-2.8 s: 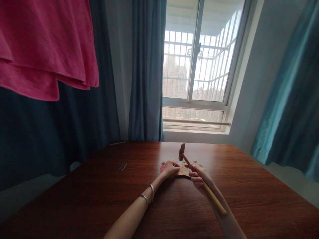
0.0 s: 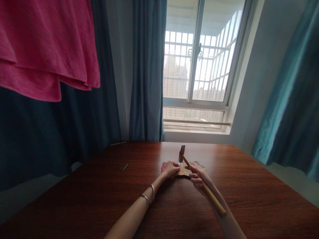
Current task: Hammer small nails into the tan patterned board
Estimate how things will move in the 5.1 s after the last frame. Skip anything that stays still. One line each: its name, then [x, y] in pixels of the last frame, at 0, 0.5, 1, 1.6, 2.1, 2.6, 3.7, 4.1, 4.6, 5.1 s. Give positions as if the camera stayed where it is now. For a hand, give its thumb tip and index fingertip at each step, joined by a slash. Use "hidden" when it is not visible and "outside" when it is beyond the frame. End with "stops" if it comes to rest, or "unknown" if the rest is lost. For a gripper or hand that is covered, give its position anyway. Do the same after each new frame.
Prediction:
wooden-handled hammer: [199, 179] [208, 179] [230, 192] [235, 197] [234, 198] [233, 198] [234, 199] [235, 199] [234, 199] [232, 196]
small metal nail: [125, 167] [125, 167] [125, 167] [125, 167] [125, 167] [125, 167] [125, 167] [125, 167] [125, 168] [132, 159]
left hand: [180, 168]/[179, 169] [179, 169]/[180, 167] [171, 160]/[174, 154] [158, 162]/[163, 160] [148, 167]/[152, 167] [123, 162]/[127, 161] [120, 167]/[119, 171] [121, 168]/[121, 170] [121, 167]/[122, 169] [134, 158]/[134, 159]
right hand: [190, 165]/[185, 167] [199, 168]/[195, 166] [223, 183]/[222, 182] [229, 189]/[228, 187] [228, 191]/[228, 188] [227, 190]/[228, 193] [228, 190]/[227, 190] [229, 190]/[228, 188] [228, 189]/[228, 187] [224, 178]/[221, 175]

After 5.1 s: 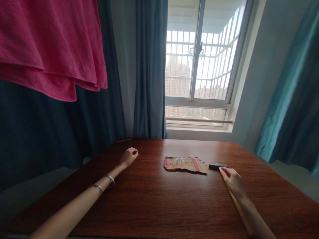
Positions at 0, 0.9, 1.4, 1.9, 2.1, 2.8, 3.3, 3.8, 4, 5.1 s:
wooden-handled hammer: [231, 191] [231, 191] [231, 191] [231, 191] [231, 191] [231, 191] [231, 191] [230, 187] [231, 182] hidden
small metal nail: [137, 153] [176, 162] [179, 160] [182, 160] stops
left hand: [138, 153]/[139, 154] [176, 167]/[175, 162] [179, 164]/[179, 158] [181, 163]/[181, 161] [181, 162]/[182, 161] stops
right hand: [222, 171]/[220, 169] [184, 160]/[182, 160] [183, 158]/[182, 158] [183, 158]/[182, 159] [183, 159]/[181, 159] [183, 159]/[181, 160] [204, 160]/[202, 158] [228, 182]/[230, 187] [228, 178]/[228, 180] unknown

